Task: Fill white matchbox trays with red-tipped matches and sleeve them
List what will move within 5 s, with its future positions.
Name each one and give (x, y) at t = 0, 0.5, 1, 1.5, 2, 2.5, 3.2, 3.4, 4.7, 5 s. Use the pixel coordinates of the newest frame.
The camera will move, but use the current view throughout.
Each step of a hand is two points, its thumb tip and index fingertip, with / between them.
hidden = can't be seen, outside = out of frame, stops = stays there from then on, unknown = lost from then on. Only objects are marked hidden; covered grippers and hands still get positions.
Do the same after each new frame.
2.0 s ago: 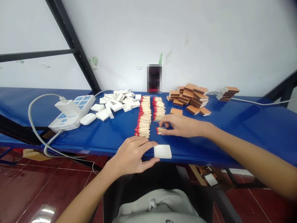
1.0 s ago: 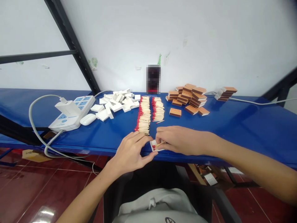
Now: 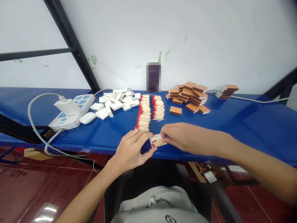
left hand: (154, 147)/(154, 138) (155, 150)/(156, 142) stops
right hand: (165, 138)/(168, 141) (163, 120)/(163, 122) (158, 120)/(159, 121) (159, 120)/(160, 123) (159, 117)/(161, 120) (162, 121)/(163, 125) stops

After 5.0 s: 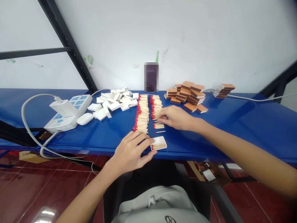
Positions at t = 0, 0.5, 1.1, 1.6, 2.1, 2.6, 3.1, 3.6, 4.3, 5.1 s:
small bunch of red-tipped matches: (159, 126) (159, 126) (158, 126) (159, 126) (161, 127) (160, 128) (160, 128) (161, 126) (159, 142) hidden
left hand: (153, 150)/(153, 144) (154, 150)/(154, 143) (154, 150)/(154, 143) (153, 150)/(154, 143) (154, 150)/(154, 143) (154, 150)/(155, 143) (154, 149)/(155, 141) (154, 149)/(156, 136) (153, 148)/(155, 131) (154, 148)/(155, 135)
right hand: (158, 120)/(160, 123) (159, 120)/(163, 123) (159, 126)/(159, 125) (161, 128)/(163, 130) (161, 129)/(165, 129) (165, 131)/(166, 130) (165, 131)/(165, 130) (167, 130)/(166, 128) (166, 145)/(170, 146) (164, 126)/(166, 130)

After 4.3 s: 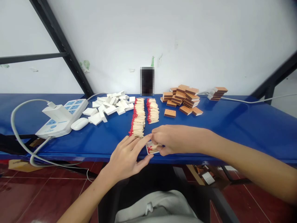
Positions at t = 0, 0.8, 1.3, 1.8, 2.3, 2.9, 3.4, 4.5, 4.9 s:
left hand: (149, 153)/(151, 136) (149, 153)/(150, 139) (149, 153)/(150, 143) stops
right hand: (162, 149)/(166, 150) (159, 130)/(161, 134) (156, 130)/(156, 131) (153, 123)/(155, 125) (156, 122)/(156, 122) (155, 125)/(157, 126) stops

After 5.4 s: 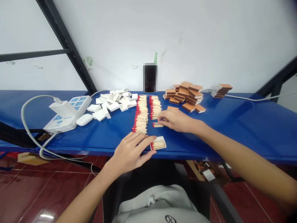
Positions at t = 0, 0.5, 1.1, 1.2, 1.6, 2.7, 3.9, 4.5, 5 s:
small bunch of red-tipped matches: (158, 126) (158, 126) (158, 126) (158, 126) (158, 126) (160, 126) (158, 148) hidden hidden
left hand: (154, 150)/(155, 139) (153, 150)/(154, 140) (153, 150)/(155, 139) (153, 150)/(154, 139) (153, 150)/(154, 140) (154, 148)/(153, 134) (152, 155)/(161, 147) (154, 155)/(158, 142) (153, 154)/(157, 142)
right hand: (159, 121)/(160, 124) (156, 118)/(157, 121) (158, 120)/(158, 122) (157, 120)/(158, 122) (159, 122)/(160, 125) (161, 126)/(164, 129) (161, 125)/(161, 128) (160, 129)/(161, 131) (160, 123)/(162, 125)

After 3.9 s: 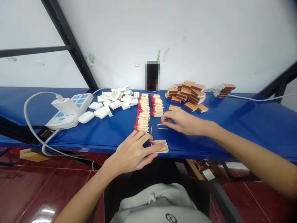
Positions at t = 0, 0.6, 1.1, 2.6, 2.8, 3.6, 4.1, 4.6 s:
left hand: (155, 154)/(164, 145) (156, 153)/(160, 140) (155, 153)/(160, 141) (156, 152)/(153, 142) (156, 152)/(153, 142) (156, 152)/(155, 144) (155, 150)/(156, 144) (156, 151)/(156, 141)
right hand: (164, 124)/(164, 126) (163, 128)/(163, 130) (162, 121)/(164, 124) (160, 141)/(163, 144) (160, 143)/(161, 145) (166, 131)/(166, 133) (165, 137)/(162, 139) (164, 141)/(162, 141)

